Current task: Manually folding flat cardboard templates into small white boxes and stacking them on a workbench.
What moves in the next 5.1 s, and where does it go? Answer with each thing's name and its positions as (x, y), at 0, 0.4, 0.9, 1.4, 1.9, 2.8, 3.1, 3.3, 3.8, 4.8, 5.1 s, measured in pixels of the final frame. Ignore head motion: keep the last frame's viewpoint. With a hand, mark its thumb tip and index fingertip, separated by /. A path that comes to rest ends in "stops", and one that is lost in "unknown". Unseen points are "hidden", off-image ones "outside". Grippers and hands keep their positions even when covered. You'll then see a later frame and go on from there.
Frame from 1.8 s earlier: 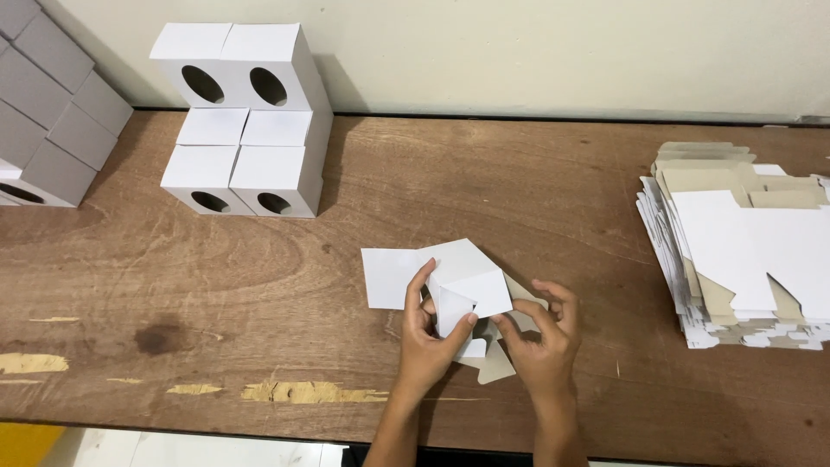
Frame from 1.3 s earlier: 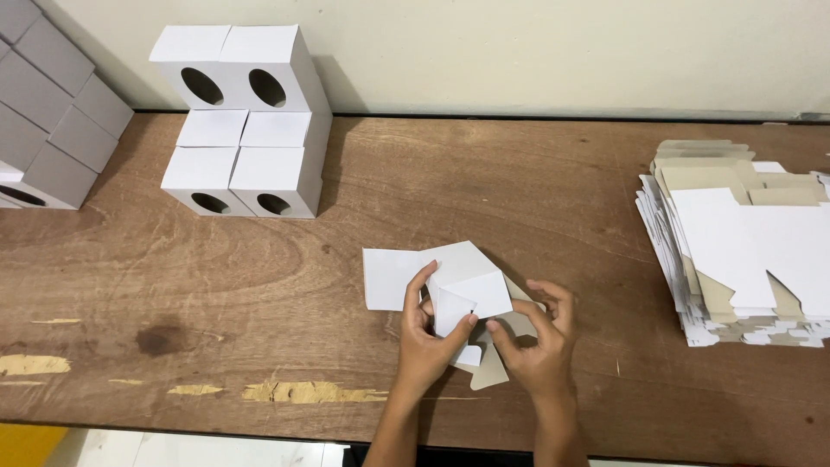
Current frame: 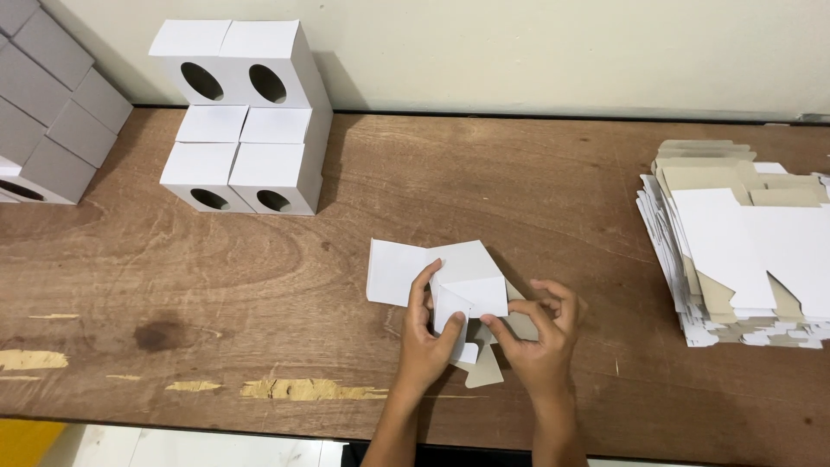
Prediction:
white cardboard box with oval window: (464, 296) (467, 295) (463, 294) (462, 289) (459, 280) (464, 272) (466, 277) (455, 271) (449, 302) (461, 288) (455, 287)
left hand: (461, 309)/(442, 264) (463, 307)/(441, 263) (463, 307)/(439, 262) (463, 308)/(435, 258) (454, 301)/(422, 258) (449, 312)/(424, 270) (453, 311)/(428, 268) (447, 305)/(418, 267) (418, 325)/(394, 259) (441, 305)/(443, 303) (456, 307)/(459, 306)
right hand: (482, 316)/(506, 308) (483, 317)/(507, 307) (505, 309)/(504, 308) (495, 309)/(501, 305) (499, 311)/(499, 308) (484, 343)/(489, 322) (485, 331)/(496, 322) (487, 321)/(495, 297) (485, 345)/(503, 318) (476, 333)/(517, 286) (472, 327)/(484, 301)

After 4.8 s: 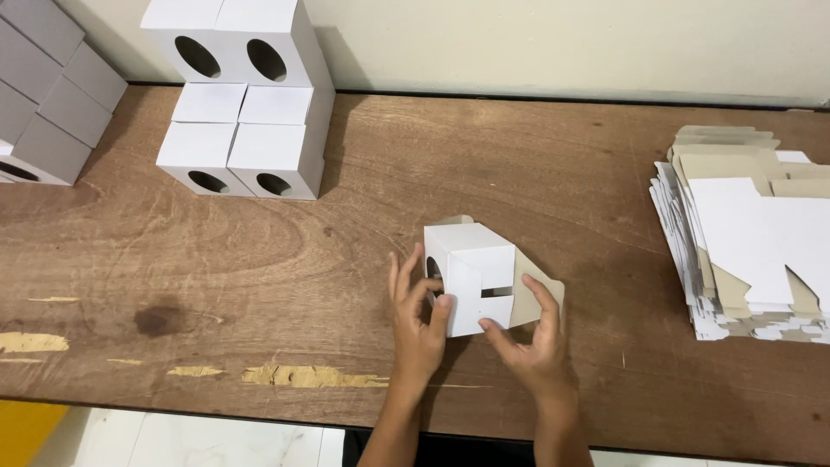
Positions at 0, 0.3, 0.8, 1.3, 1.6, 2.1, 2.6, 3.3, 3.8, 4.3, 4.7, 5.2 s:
left hand: (449, 296)/(450, 293) (463, 297)/(466, 296) (455, 290)/(462, 306) (453, 290)/(461, 306) (454, 289)/(464, 292) (455, 291)/(462, 283) (465, 299)/(460, 302) (457, 293)/(459, 279) (457, 292)/(457, 287) (468, 296)/(463, 283) (461, 296)/(456, 285) (461, 302)/(460, 300)
right hand: (483, 324)/(527, 277) (480, 318)/(493, 292) (463, 336)/(478, 296) (462, 340)/(487, 298) (462, 338)/(487, 300) (462, 338)/(488, 304) (462, 336)/(489, 302) (462, 334)/(489, 292) (472, 322)/(513, 286) (475, 320)/(497, 295) (478, 324)/(548, 275) (474, 328)/(480, 291)

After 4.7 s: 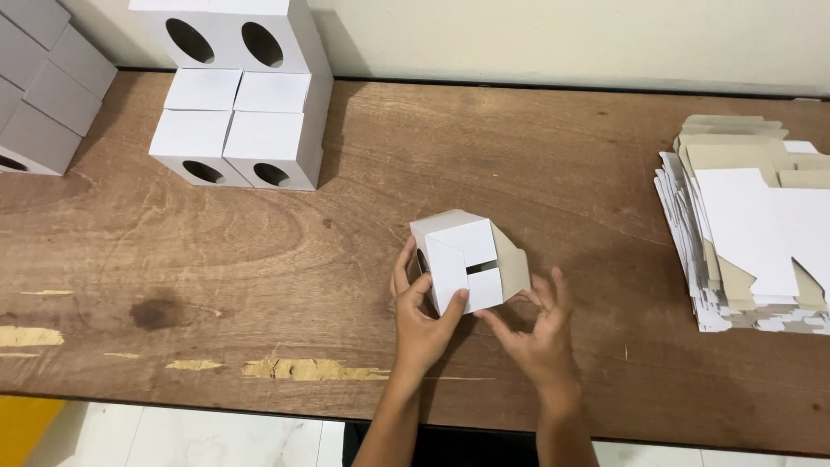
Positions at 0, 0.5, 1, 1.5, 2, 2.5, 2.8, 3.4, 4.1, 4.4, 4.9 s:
left hand: (465, 290)/(460, 279) (465, 296)/(463, 293) (479, 300)/(468, 310) (467, 296)/(471, 304) (474, 300)/(477, 294) (470, 299)/(474, 302) (470, 297)/(476, 287) (467, 297)/(471, 291) (467, 298)/(472, 287) (470, 296)/(473, 285) (470, 295)/(472, 293)
right hand: (481, 318)/(555, 269) (477, 322)/(484, 285) (484, 314)/(497, 278) (477, 317)/(489, 286) (480, 314)/(487, 290) (482, 314)/(490, 293) (484, 312)/(493, 292) stops

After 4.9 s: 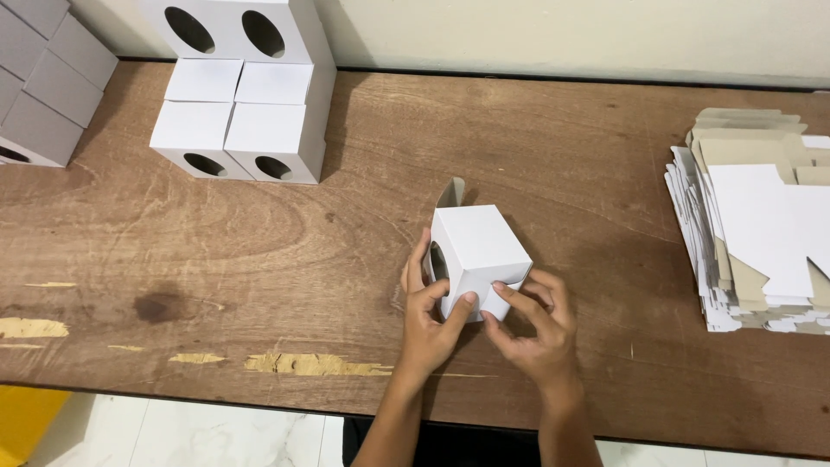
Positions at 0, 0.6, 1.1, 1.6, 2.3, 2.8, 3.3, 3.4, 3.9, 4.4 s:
white cardboard box with oval window: (477, 259) (477, 260) (477, 261) (476, 261) (476, 261) (474, 259) (466, 256) (470, 257) (516, 294) (502, 275)
left hand: (474, 292)/(476, 290) (472, 292)/(474, 296) (474, 292)/(472, 297) (473, 292)/(467, 303) (477, 293)/(475, 273) (492, 302)/(475, 303) (474, 289)/(466, 295) (474, 293)/(466, 300) (480, 332)/(471, 321) (451, 286)/(459, 266)
right hand: (487, 309)/(502, 285) (482, 310)/(497, 283) (503, 303)/(526, 268) (496, 304)/(535, 264) (505, 301)/(532, 268) (498, 303)/(533, 265) (492, 302)/(506, 267) (491, 303)/(507, 265) (524, 351)/(523, 299) (479, 326)/(530, 282)

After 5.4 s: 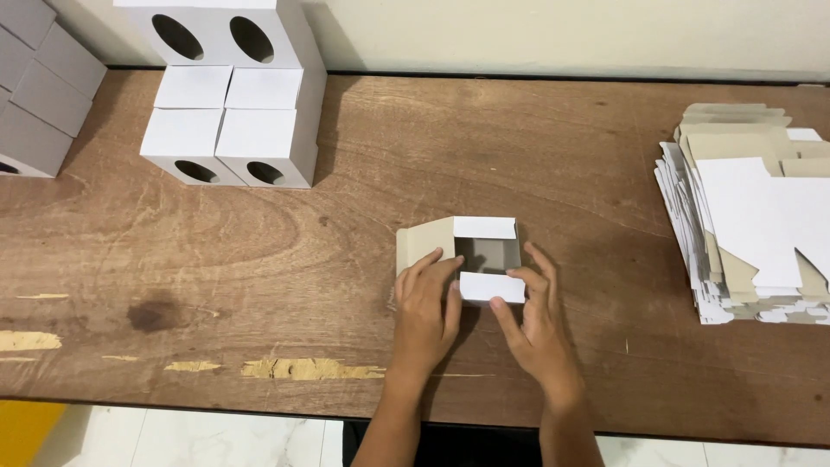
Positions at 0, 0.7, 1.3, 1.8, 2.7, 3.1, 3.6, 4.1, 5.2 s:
left hand: (453, 284)/(461, 262) (484, 296)/(481, 295) (481, 298)/(479, 298) (480, 302)/(482, 299) (482, 298)/(485, 297) (485, 296)/(481, 296) (483, 298)/(477, 295) (478, 295)/(473, 295) (484, 298)/(480, 291)
right hand: (495, 300)/(510, 270) (490, 298)/(490, 294) (493, 298)/(498, 299) (493, 296)/(499, 301) (489, 301)/(501, 296) (489, 303)/(499, 295) (498, 300)/(502, 296) (500, 299)/(502, 294) (488, 304)/(492, 293)

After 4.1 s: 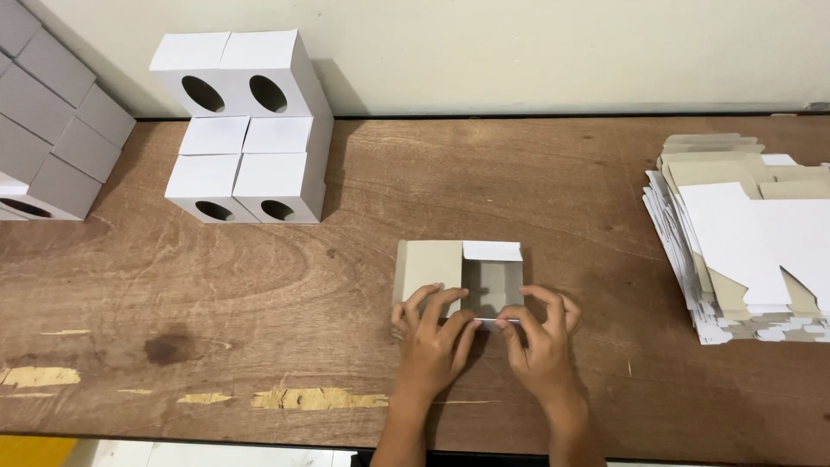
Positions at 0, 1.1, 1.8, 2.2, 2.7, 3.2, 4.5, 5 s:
left hand: (478, 319)/(472, 320) (483, 323)/(479, 315) (483, 320)/(482, 315) (483, 321)/(480, 318) (485, 324)/(481, 318) (467, 319)/(473, 318) (492, 335)/(487, 333) (504, 336)/(498, 337)

